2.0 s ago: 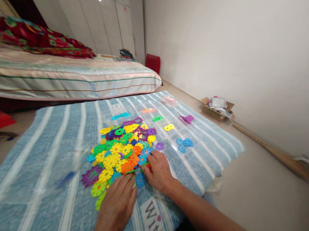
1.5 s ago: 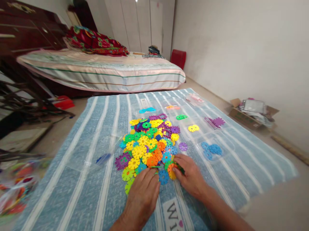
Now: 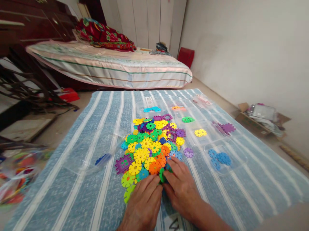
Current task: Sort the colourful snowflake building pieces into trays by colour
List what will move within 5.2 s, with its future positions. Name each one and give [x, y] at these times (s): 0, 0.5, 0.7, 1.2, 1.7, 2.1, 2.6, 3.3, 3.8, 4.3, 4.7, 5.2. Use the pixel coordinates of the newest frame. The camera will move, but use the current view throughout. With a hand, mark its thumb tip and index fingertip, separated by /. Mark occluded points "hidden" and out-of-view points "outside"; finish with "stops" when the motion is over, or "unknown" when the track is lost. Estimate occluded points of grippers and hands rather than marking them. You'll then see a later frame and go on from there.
green snowflake piece: [163, 175] [181, 136] [188, 120] [188, 120] hidden hidden hidden hidden hidden hidden hidden hidden
green snowflake piece: hidden hidden hidden hidden hidden hidden hidden [153, 190] [151, 188] [182, 120] [185, 121] hidden
left hand: [157, 194]/[164, 189] [156, 195]/[163, 188] [157, 193]/[163, 188] [159, 191]/[162, 187] [156, 189]/[159, 185] [154, 187]/[156, 183] [146, 181]/[149, 176] [141, 177]/[143, 171] [139, 175]/[141, 169] [137, 174]/[138, 168] stops
right hand: [168, 182]/[163, 176] [183, 144]/[177, 143] [186, 129]/[184, 124] [178, 184]/[176, 170] [179, 183]/[176, 179] [179, 176]/[174, 177] [180, 167]/[176, 168] [171, 164]/[166, 162] [152, 195]/[151, 189] [183, 126]/[180, 126] [165, 174]/[161, 172] [158, 173]/[155, 163]

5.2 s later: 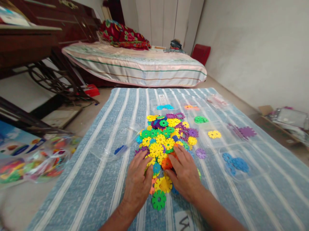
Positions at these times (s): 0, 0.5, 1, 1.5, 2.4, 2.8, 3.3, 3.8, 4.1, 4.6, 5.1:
light blue snowflake piece: hidden hidden [182, 163] [182, 163] [183, 160] [178, 165] [164, 178] [160, 103] [159, 106] hidden hidden
right hand: [170, 168]/[168, 158] [176, 156]/[174, 160] [185, 117]/[184, 117] [185, 168]/[184, 160] [187, 162]/[185, 164] [188, 174]/[180, 172] [171, 177]/[169, 182] [169, 103]/[168, 109] [170, 133]/[169, 139] [187, 156]/[183, 155] [176, 164]/[172, 160]

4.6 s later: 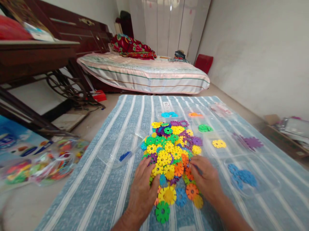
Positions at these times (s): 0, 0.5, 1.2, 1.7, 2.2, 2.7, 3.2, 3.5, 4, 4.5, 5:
purple snowflake piece: hidden hidden hidden hidden hidden hidden [175, 165] [175, 164] [186, 168] [200, 170] [232, 155]
orange snowflake piece: [179, 169] [179, 169] [180, 166] [185, 159] [194, 106] [196, 114] [196, 114] hidden hidden hidden hidden
left hand: [155, 174]/[155, 166] [157, 175]/[157, 167] [156, 174]/[157, 166] [157, 175]/[158, 167] [157, 176]/[157, 166] [158, 177]/[159, 167] [159, 177]/[160, 168] [159, 177]/[161, 167] [161, 178]/[162, 168] [165, 180]/[164, 168] [166, 180]/[166, 168]
right hand: [192, 165]/[188, 164] [181, 172]/[177, 168] [180, 168]/[177, 166] [189, 155]/[185, 157] [199, 101]/[197, 106] [170, 163]/[169, 156] [174, 167]/[172, 165] [179, 166]/[177, 168] [191, 165]/[186, 168] [205, 167]/[201, 174] [238, 154]/[233, 156]

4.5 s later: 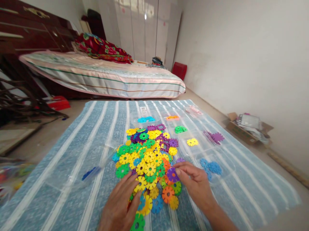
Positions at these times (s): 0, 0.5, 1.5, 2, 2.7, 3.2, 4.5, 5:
purple snowflake piece: [181, 161] [181, 161] hidden hidden [216, 134] hidden hidden hidden
purple snowflake piece: [173, 175] [200, 154] hidden hidden hidden hidden hidden hidden
left hand: [140, 194]/[139, 181] [141, 193]/[141, 180] [140, 194]/[141, 183] [141, 194]/[141, 182] [141, 194]/[141, 182] [135, 194]/[135, 183] [140, 175]/[133, 166] [147, 179]/[143, 167]
right hand: [177, 170]/[175, 178] [205, 152]/[201, 155] [183, 168]/[177, 167] [183, 169]/[176, 160] [223, 131]/[223, 127] [165, 175]/[163, 166] [161, 183]/[163, 170] [162, 181]/[163, 169]

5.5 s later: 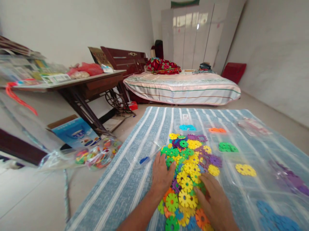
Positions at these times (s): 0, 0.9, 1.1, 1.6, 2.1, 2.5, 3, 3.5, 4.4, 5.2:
yellow snowflake piece: hidden hidden hidden hidden [195, 168] [195, 175] [204, 177] [247, 169] hidden hidden
yellow snowflake piece: hidden hidden hidden hidden hidden hidden hidden [197, 168] [244, 168] [253, 176]
left hand: [172, 163]/[167, 155] [172, 159]/[171, 153] [173, 155]/[171, 149] stops
right hand: [197, 189]/[198, 178] [197, 188]/[198, 178] [198, 187]/[198, 177] [197, 185]/[198, 172] [197, 183]/[195, 176] [198, 184]/[194, 178] [212, 178]/[208, 176] [199, 172]/[197, 168] [234, 161]/[232, 158] [199, 181]/[196, 182]

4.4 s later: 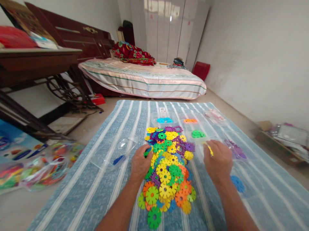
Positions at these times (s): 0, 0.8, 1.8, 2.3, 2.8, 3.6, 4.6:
yellow snowflake piece: [211, 151] [216, 155] hidden hidden hidden hidden hidden
yellow snowflake piece: hidden hidden hidden hidden [170, 168] [186, 157] [208, 150]
right hand: [204, 147]/[202, 144] [177, 170]/[174, 172] [171, 174]/[171, 173] [183, 151]/[181, 156] [170, 173]/[170, 167] [190, 158]/[189, 159] [173, 166]/[169, 166]

